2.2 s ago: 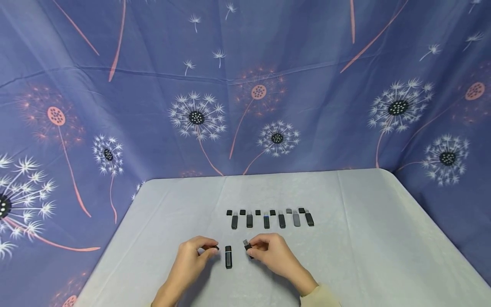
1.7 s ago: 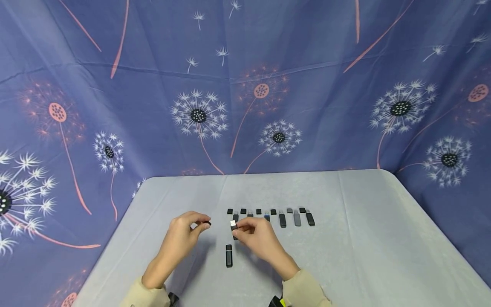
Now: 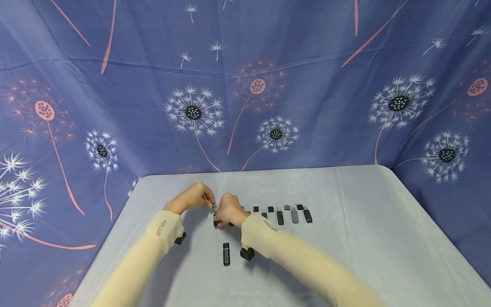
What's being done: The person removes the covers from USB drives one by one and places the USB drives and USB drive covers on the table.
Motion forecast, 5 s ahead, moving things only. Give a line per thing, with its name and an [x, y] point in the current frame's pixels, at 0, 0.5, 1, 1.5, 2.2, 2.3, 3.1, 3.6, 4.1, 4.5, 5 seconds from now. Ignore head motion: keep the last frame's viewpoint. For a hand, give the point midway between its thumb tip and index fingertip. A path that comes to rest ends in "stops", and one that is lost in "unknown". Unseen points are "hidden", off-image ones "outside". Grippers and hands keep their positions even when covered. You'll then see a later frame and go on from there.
left hand: [216, 207] [220, 211] [220, 209] [217, 207] [222, 218] [224, 223] [245, 253] [258, 267] [259, 271] [259, 280] [260, 279]
right hand: [219, 220] [220, 216] [224, 215] [230, 212] [242, 226] [244, 230] [269, 249] [278, 260] [291, 259] [296, 261] [291, 260]

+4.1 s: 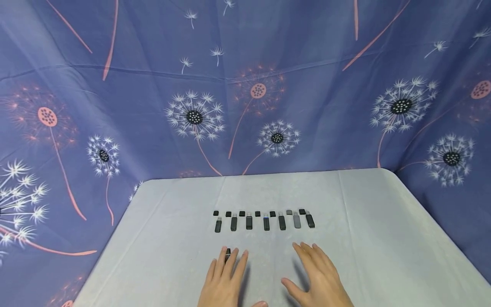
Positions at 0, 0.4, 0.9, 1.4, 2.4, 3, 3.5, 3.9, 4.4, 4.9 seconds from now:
black USB drive with silver band: [227, 258] [227, 258] [227, 258] [227, 258] [227, 258] [227, 265] [227, 265] [227, 265] [228, 259] [238, 260]
left hand: [260, 277] [260, 286] [261, 285] [244, 271] [228, 250] [231, 254] [232, 255] [232, 255] [227, 255] [227, 254]
right hand: [293, 265] [298, 267] [293, 266] [271, 272] [236, 263] [231, 261] [231, 265] [231, 264] [232, 267] [241, 267]

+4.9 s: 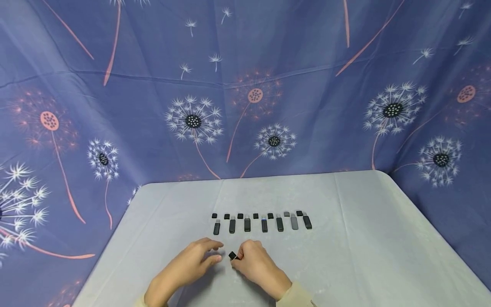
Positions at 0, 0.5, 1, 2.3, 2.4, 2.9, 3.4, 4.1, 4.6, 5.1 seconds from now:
black USB drive with silver band: [237, 259] [257, 253] [276, 251] [297, 245] [297, 245] [288, 253] [285, 256] [285, 257] [282, 258] [279, 257]
small black USB cap: [232, 255] [249, 249] [267, 246] [287, 239] [286, 240] [277, 247] [271, 251] [272, 255] [269, 255] [265, 255]
left hand: [226, 254] [228, 254] [247, 259] [276, 262] [278, 262] [281, 253] [285, 256] [283, 259] [283, 261] [277, 262]
right hand: [240, 268] [255, 260] [274, 257] [294, 249] [294, 250] [284, 257] [277, 261] [276, 260] [274, 266] [274, 265]

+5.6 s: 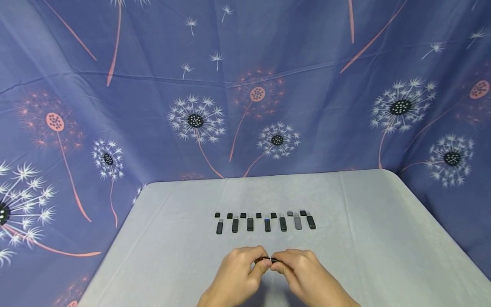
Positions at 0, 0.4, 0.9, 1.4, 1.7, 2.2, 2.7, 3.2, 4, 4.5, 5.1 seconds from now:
black USB drive with silver band: [277, 260] [275, 261] [277, 265] [291, 253] [300, 247] [304, 245] [314, 239] [315, 236] [304, 229] [290, 223] [264, 222]
small black USB cap: [263, 258] [262, 259] [265, 263] [243, 244] [253, 247] [250, 247] [249, 250] [241, 247] [222, 240] [215, 231] [208, 226]
left hand: [276, 268] [275, 270] [276, 275] [256, 257] [265, 254] [261, 245] [256, 250] [248, 250] [228, 242] [219, 234] [214, 229]

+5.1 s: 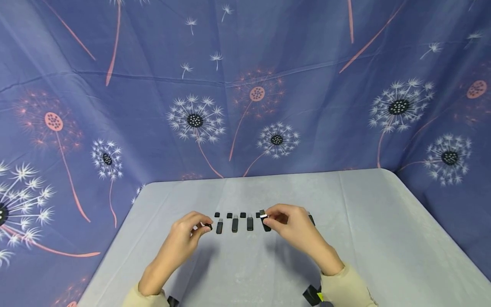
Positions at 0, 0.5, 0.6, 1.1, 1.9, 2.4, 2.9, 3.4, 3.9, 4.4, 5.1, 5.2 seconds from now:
black USB drive with silver band: [265, 221] [245, 223] [240, 223] [226, 213] [217, 213] [215, 211] [215, 210] [213, 212] [211, 215] [211, 217] [209, 222] [208, 223]
small black USB cap: [209, 226] [204, 226] [204, 225] [200, 218] [200, 207] [200, 205] [198, 205] [197, 207] [198, 210] [198, 210] [199, 214] [199, 214]
left hand: [214, 228] [211, 227] [210, 227] [206, 219] [205, 208] [204, 206] [202, 205] [202, 208] [202, 212] [203, 211] [204, 215] [204, 215]
right hand: [269, 222] [248, 223] [243, 222] [229, 211] [219, 212] [217, 210] [217, 209] [215, 212] [213, 215] [214, 216] [212, 220] [211, 221]

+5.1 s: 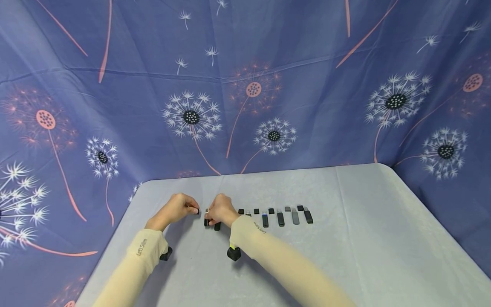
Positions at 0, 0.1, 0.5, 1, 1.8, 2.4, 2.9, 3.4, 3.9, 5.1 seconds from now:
right hand: [209, 218] [209, 219] [207, 219] [207, 216] [207, 219] [208, 220] [209, 221] [214, 221] [226, 223] [287, 226]

